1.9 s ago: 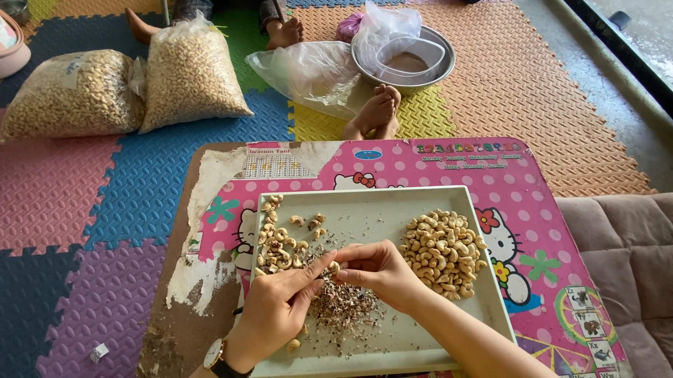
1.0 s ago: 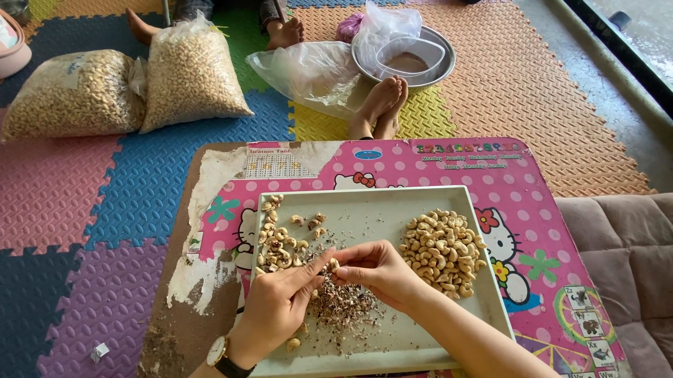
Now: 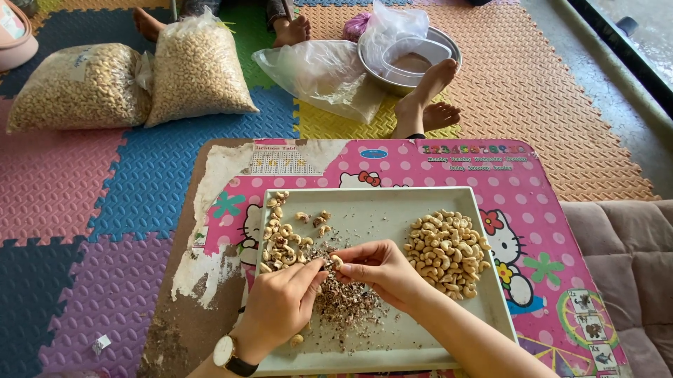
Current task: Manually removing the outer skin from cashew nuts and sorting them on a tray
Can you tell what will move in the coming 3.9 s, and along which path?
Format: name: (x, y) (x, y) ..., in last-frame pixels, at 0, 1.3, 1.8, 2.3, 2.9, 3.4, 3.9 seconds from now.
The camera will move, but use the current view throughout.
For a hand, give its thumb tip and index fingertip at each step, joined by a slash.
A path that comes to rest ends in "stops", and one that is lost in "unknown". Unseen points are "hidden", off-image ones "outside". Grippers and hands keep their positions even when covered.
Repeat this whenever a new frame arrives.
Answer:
small black-handled knife: (282, 289) (290, 288) (291, 286) (292, 283) (285, 273) (272, 271) (249, 267)
left hand: (320, 275)/(320, 259) (321, 284)/(319, 288) (321, 281)/(321, 280) (321, 276)/(319, 277) (312, 265)/(320, 243) (305, 260)/(313, 243) (286, 249)/(297, 239)
right hand: (345, 270)/(336, 257) (345, 275)/(334, 256) (346, 273)/(336, 256) (353, 258)/(343, 247) (399, 229)/(391, 217) (481, 287)/(477, 267) unknown

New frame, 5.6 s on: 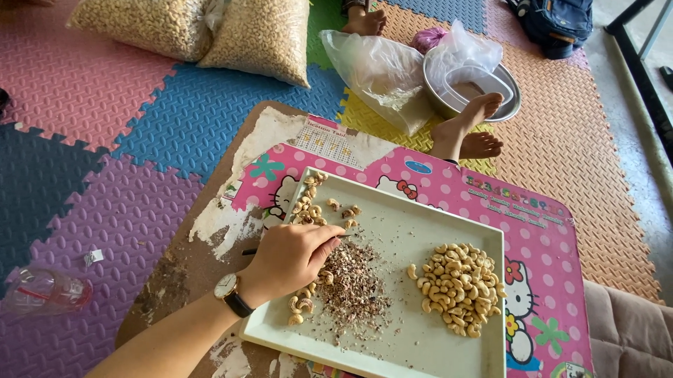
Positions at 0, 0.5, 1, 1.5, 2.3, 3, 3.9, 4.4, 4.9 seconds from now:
small black-handled knife: (299, 243) (299, 250) (309, 255) (325, 275) (323, 278) (327, 281) stops
pale cashew nut: (411, 271) (411, 271) (404, 264) (369, 270) (368, 274) (370, 271) stops
left hand: (335, 241)/(342, 232) (340, 248)/(348, 236) (348, 260)/(360, 245) (361, 281)/(385, 258) (349, 283)/(384, 261) (356, 283)/(387, 263) (352, 280)/(386, 263) (359, 282)/(389, 261) (358, 282)/(390, 261)
right hand: outside (431, 269)/(427, 256) (406, 274)/(412, 268) (383, 280)/(376, 266) stops

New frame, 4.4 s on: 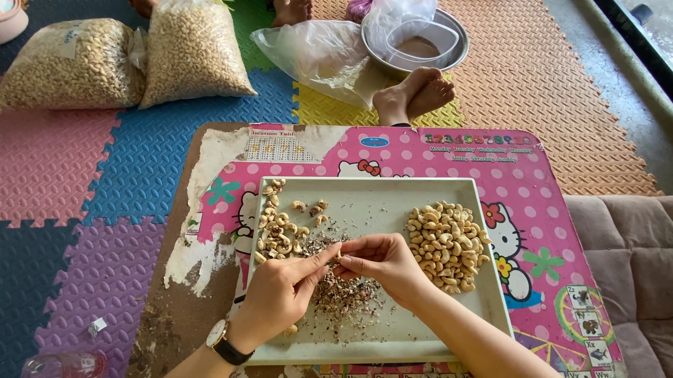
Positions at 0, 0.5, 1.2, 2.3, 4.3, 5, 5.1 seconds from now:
small black-handled knife: (286, 280) (288, 280) (283, 274) (280, 274) (257, 231) (272, 241) (273, 244)
pale cashew nut: (339, 254) (339, 255) (340, 257) (339, 258) (386, 246) hidden hidden
left hand: (319, 272)/(340, 244) (320, 272)/(342, 243) (315, 263)/(339, 242) (313, 267)/(336, 244) (273, 225)/(275, 208) (288, 241)/(292, 226) (290, 244)/(296, 228)

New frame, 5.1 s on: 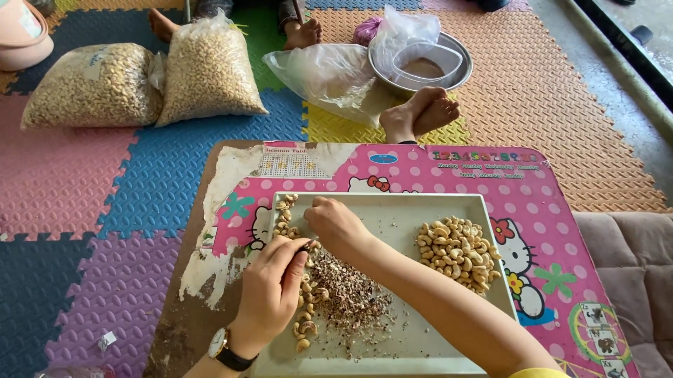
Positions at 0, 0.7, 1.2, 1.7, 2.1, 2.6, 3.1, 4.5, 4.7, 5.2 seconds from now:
small black-handled knife: (288, 256) (307, 287) (302, 288) (303, 289) (301, 290) (303, 289) (302, 288) stops
cashew nut with brown skin patches: (309, 216) (348, 259) (352, 267) stops
left hand: (304, 257)/(310, 242) (333, 285)/(345, 245) (324, 285)/(347, 244) (336, 281)/(345, 242) (328, 282)/(346, 243) (332, 283)/(349, 245) (331, 285)/(350, 245) (324, 282)/(350, 247) (322, 283)/(351, 247) (322, 277)/(349, 250)
right hand: (318, 226)/(316, 225) (361, 266)/(349, 254) (358, 275)/(355, 260) (356, 277)/(352, 252) stops

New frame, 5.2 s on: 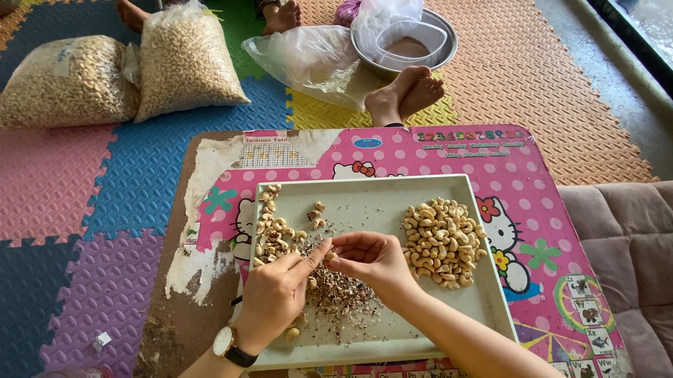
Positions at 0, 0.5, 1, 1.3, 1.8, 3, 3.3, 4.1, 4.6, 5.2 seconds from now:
right hand: (335, 266)/(332, 243) (334, 268)/(332, 244) (334, 269)/(332, 248) (334, 270)/(332, 248) (334, 268)/(334, 243) (338, 265)/(330, 248) (338, 263)/(327, 251) (334, 267)/(326, 255) stops

